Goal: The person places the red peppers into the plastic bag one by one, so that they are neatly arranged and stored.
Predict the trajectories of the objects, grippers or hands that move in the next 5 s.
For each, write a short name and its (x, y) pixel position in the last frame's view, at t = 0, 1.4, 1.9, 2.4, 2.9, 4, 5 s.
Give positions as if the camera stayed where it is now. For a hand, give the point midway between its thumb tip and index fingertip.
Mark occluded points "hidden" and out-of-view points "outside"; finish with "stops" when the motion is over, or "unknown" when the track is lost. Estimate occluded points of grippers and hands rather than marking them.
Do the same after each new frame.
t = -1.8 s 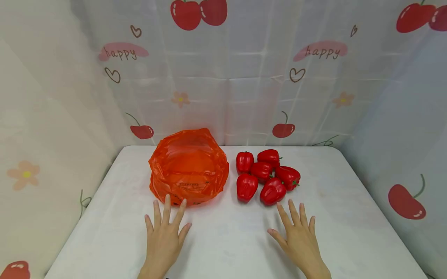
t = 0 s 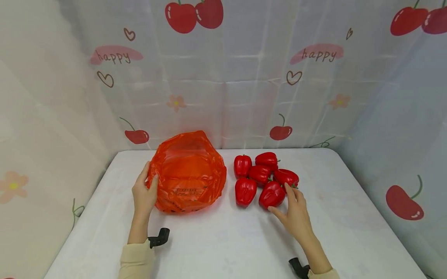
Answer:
red bell pepper: (272, 195) (271, 195) (271, 189) (246, 169) (205, 166) (189, 174) (189, 176)
right hand: (280, 196) (275, 197) (273, 191) (250, 171) (209, 167) (193, 173) (192, 172)

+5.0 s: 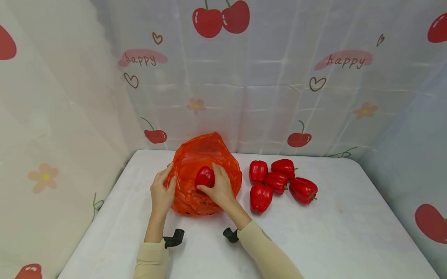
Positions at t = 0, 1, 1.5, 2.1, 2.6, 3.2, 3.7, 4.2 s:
red bell pepper: (261, 198) (261, 198) (261, 198) (260, 197) (261, 197) (260, 196) (265, 188) (260, 180)
right hand: (208, 174) (259, 186) (267, 193) (265, 197) (265, 196) (265, 196) (269, 190) (266, 181)

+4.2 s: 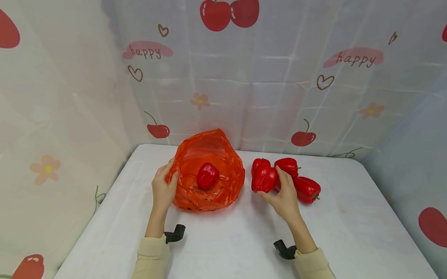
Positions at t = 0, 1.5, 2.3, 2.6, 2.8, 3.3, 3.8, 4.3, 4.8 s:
red bell pepper: (264, 179) (226, 169) (220, 175) (220, 177) (220, 178) (221, 179) (219, 180) (216, 180) (213, 180)
right hand: (269, 180) (230, 170) (224, 175) (223, 177) (224, 177) (225, 178) (223, 179) (220, 179) (216, 179)

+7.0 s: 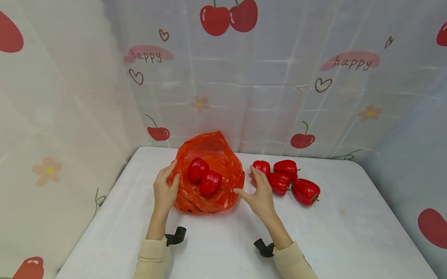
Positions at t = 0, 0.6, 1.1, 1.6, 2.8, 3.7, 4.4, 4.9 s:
red bell pepper: (306, 191) (306, 191) (306, 191) (306, 191) (306, 191) (309, 185) (276, 166) (236, 169)
right hand: (244, 177) (278, 177) (309, 176) (317, 182) (314, 191) (318, 183) (282, 168) (243, 169)

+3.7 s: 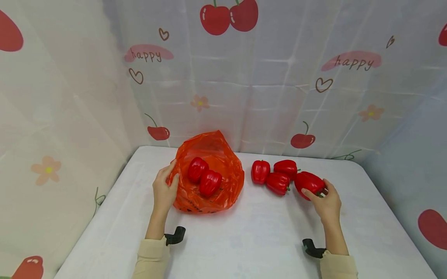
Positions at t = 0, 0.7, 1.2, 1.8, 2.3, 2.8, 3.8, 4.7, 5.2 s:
red bell pepper: (309, 185) (275, 166) (236, 169) (229, 175) (227, 180) (224, 181) (220, 183) stops
right hand: (318, 184) (282, 168) (243, 169) (235, 174) (232, 178) (230, 180) (225, 184) (224, 186) (223, 182)

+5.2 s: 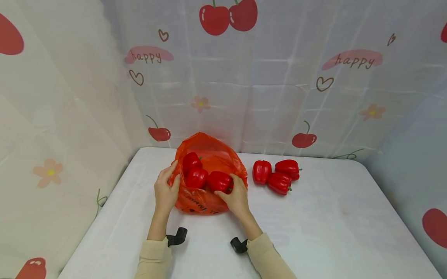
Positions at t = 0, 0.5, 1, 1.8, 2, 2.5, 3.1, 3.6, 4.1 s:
right hand: (224, 182) (222, 179) (223, 177) (271, 165) (283, 165) (288, 171) (286, 176) stops

